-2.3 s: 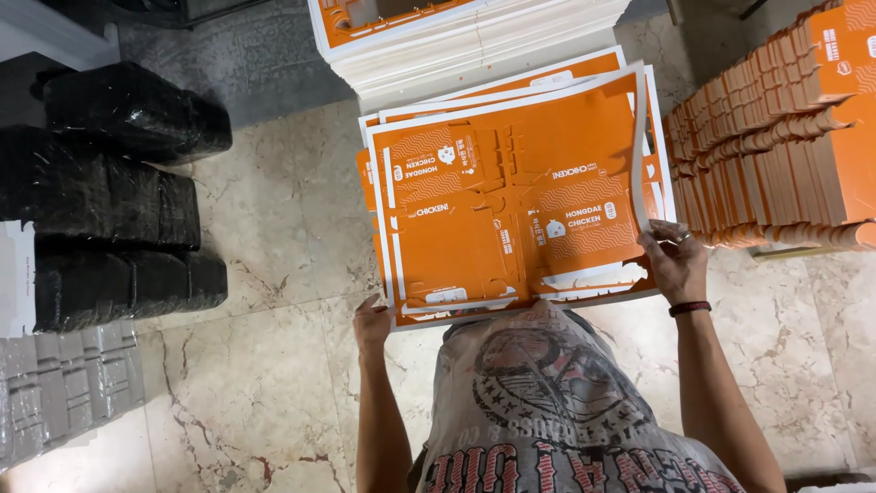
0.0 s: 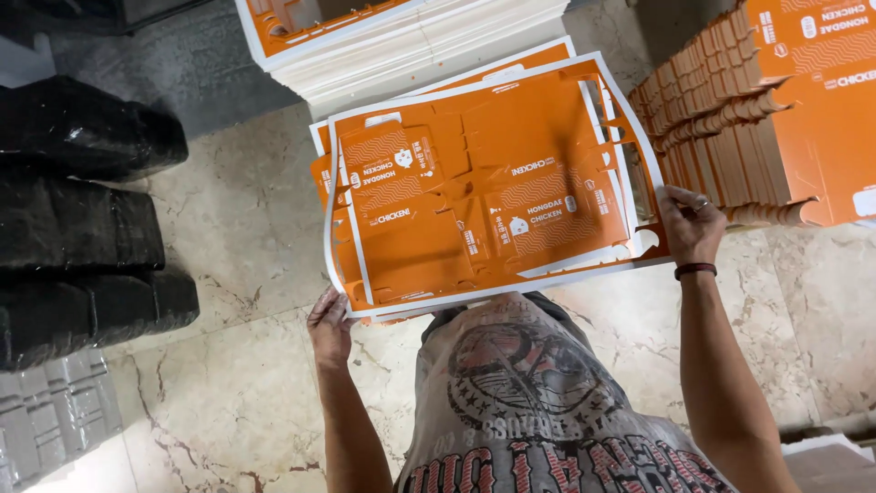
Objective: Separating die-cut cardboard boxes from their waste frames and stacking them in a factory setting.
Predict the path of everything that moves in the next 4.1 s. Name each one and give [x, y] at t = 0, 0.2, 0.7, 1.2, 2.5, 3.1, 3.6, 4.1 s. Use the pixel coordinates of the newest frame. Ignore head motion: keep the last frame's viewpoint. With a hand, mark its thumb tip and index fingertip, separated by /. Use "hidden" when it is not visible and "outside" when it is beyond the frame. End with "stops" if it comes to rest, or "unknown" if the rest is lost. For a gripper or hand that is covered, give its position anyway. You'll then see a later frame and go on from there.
left hand: [343, 299]/[334, 288] [350, 298]/[343, 288] [359, 297]/[350, 288] [366, 283]/[344, 272] [366, 228]/[336, 192] [352, 236]/[351, 206] [347, 235]/[348, 205] [345, 237]/[352, 207]
right hand: [680, 199]/[704, 207] [657, 189]/[663, 192] [640, 211]/[644, 204] [624, 221]/[635, 216] [611, 179]/[615, 134] [596, 168]/[603, 156] [610, 168]/[608, 141] [623, 168]/[605, 146]

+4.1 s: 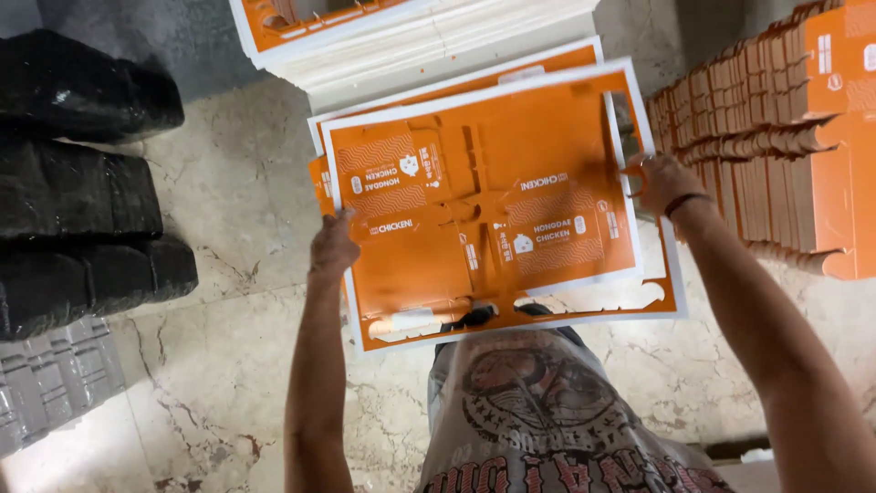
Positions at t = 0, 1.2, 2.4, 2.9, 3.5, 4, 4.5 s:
orange and white cardboard waste frame: [487, 208] outside outside outside outside stops
bunch of orange die-cut box blanks: [397, 227] [397, 227] [397, 227] [397, 227] [397, 227] [393, 230] [407, 246]
left hand: [345, 244]/[353, 210] outside outside outside [289, 149]/[255, 126] [368, 292]/[343, 285] [382, 304]/[384, 287]
right hand: [643, 191]/[626, 164] outside outside unknown

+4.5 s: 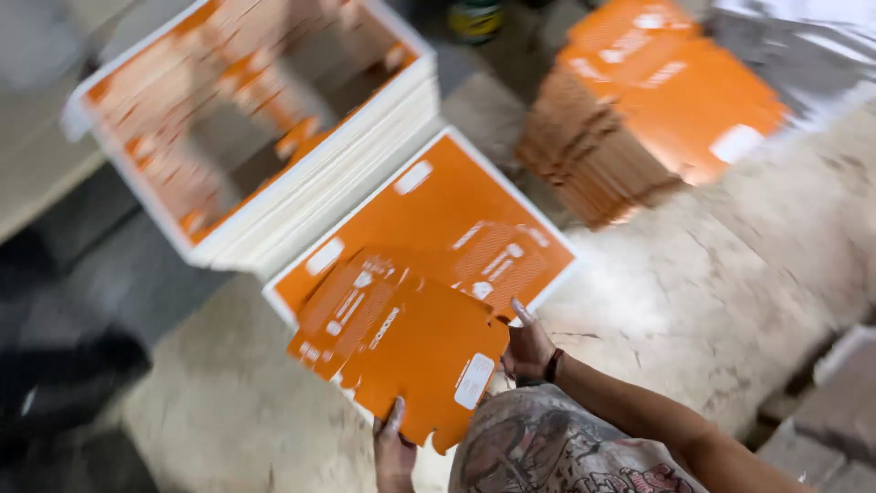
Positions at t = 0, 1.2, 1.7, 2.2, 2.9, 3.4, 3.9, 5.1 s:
bunch of orange die-cut box blanks: [397, 342] [654, 104] [686, 87] [674, 88] stops
batch of orange printed cardboard sheets: [431, 246] [431, 246] [431, 246] [431, 246] [418, 276] [416, 277] [425, 270] [436, 292]
left hand: [398, 402]/[393, 388] [525, 336]/[507, 312] [497, 377]/[483, 376] [417, 435]/[386, 447] [379, 410]/[361, 411] [379, 415]/[362, 407] [372, 426]/[362, 419] [511, 333]/[487, 305]
right hand: [512, 303]/[484, 325] [722, 126]/[712, 138] [757, 107]/[753, 107] [697, 170]/[691, 193] [559, 253]/[573, 245] [557, 253]/[568, 234] [552, 248]/[551, 252] [562, 305]/[557, 318]

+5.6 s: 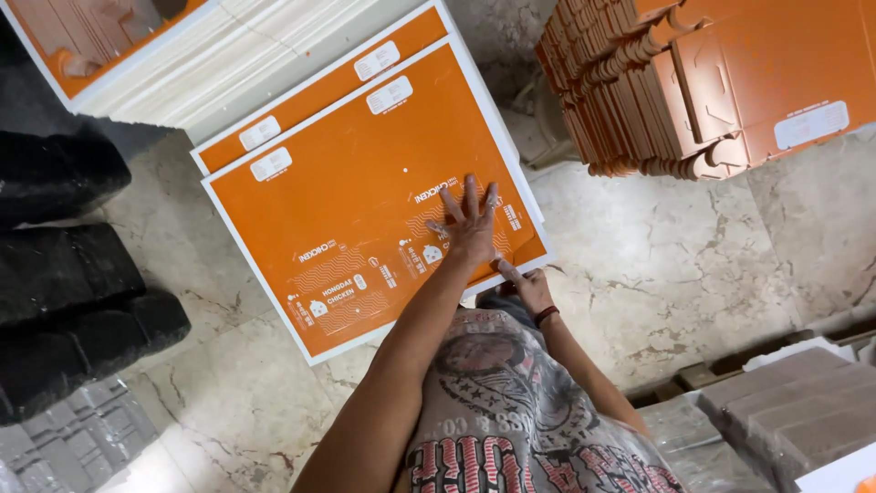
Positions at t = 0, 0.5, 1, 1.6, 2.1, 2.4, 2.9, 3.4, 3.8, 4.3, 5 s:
batch of orange printed cardboard sheets: [376, 203] [378, 195] [379, 185] [366, 200] [360, 210] [369, 198] [360, 169] [364, 197] [357, 197] [355, 206] [364, 211]
left hand: [496, 256]/[490, 185] [508, 244]/[484, 177] [484, 231]/[495, 187] [492, 206]/[474, 144] [476, 174]/[444, 135] [472, 173]/[440, 124] [475, 156]/[441, 111] [424, 223]/[420, 176] [390, 265]/[388, 213] [402, 240]/[405, 192] [347, 314]/[346, 253]
right hand: [491, 260]/[506, 281] [511, 242]/[512, 259] [488, 255]/[495, 256] [510, 244]/[527, 237] [503, 160]/[502, 191] [506, 153]/[503, 181] [495, 129]/[491, 179] [565, 227]/[566, 236] [426, 283]/[424, 280] [410, 283]/[408, 308] [375, 315]/[390, 321]

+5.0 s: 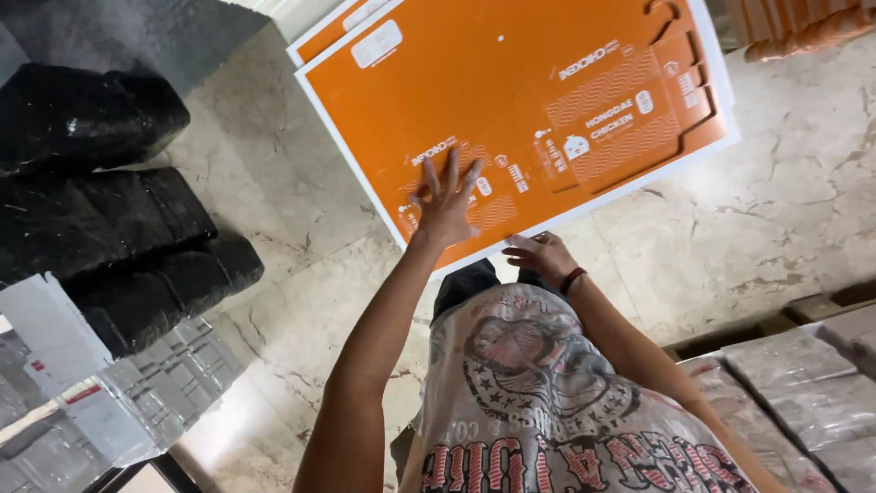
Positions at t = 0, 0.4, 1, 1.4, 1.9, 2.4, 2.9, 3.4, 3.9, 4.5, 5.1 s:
batch of orange printed cardboard sheets: [513, 96] [498, 109] [500, 96] [509, 93] [513, 91] [523, 103] [502, 109] [491, 115] [480, 116] [503, 102] [494, 107]
left hand: [478, 231]/[476, 159] [468, 235]/[466, 162] [495, 223]/[486, 153] [495, 214]/[506, 143] [510, 188]/[496, 110] [494, 193]/[495, 112] [444, 243]/[430, 163] [418, 233]/[428, 163] [377, 183]/[349, 145] [362, 219]/[385, 221] [374, 217]/[396, 220]
right hand: [511, 230]/[522, 239] [482, 233]/[496, 242] [499, 214]/[508, 225] [494, 206]/[499, 218] [515, 190]/[511, 225] [519, 208]/[514, 239] [430, 243]/[439, 255] [402, 254]/[415, 268] [408, 257]/[424, 265] [395, 220]/[429, 234] [384, 197]/[412, 207]

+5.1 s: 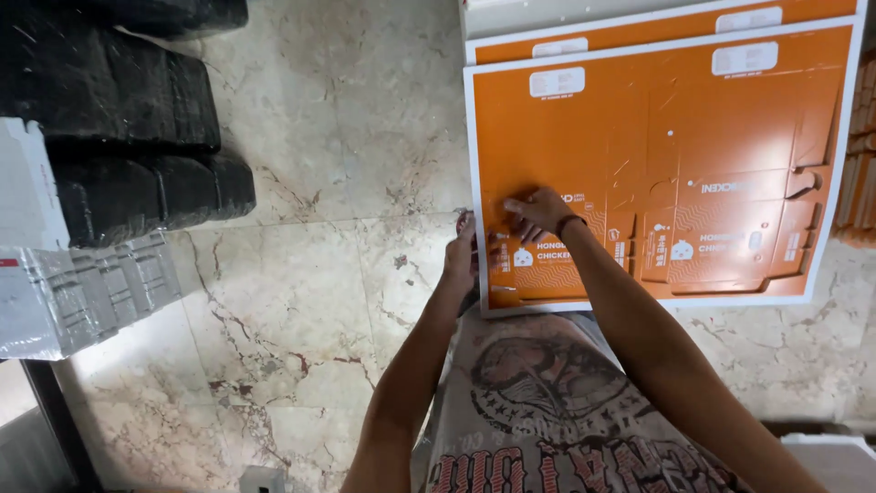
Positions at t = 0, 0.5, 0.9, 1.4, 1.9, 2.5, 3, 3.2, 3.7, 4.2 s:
batch of orange printed cardboard sheets: [650, 178] [649, 166] [635, 155] [641, 165] [648, 179] [639, 178] [648, 163] [650, 154] [661, 154] [652, 157]
left hand: [475, 220]/[487, 230] [476, 192]/[501, 219] [473, 189]/[499, 208] [501, 205]/[498, 203] [524, 281]/[526, 274] [517, 210]/[495, 178] [601, 191]/[591, 122] [599, 186]/[589, 120] [610, 183]/[584, 121] [645, 202]/[632, 219]
right hand: [500, 209]/[515, 227] [484, 201]/[519, 219] [484, 197]/[509, 217] [507, 192]/[524, 202] [634, 250]/[667, 254] [617, 226]/[621, 250] [640, 205]/[628, 224] [648, 203]/[644, 223] [684, 191]/[679, 228] [641, 214]/[633, 237]

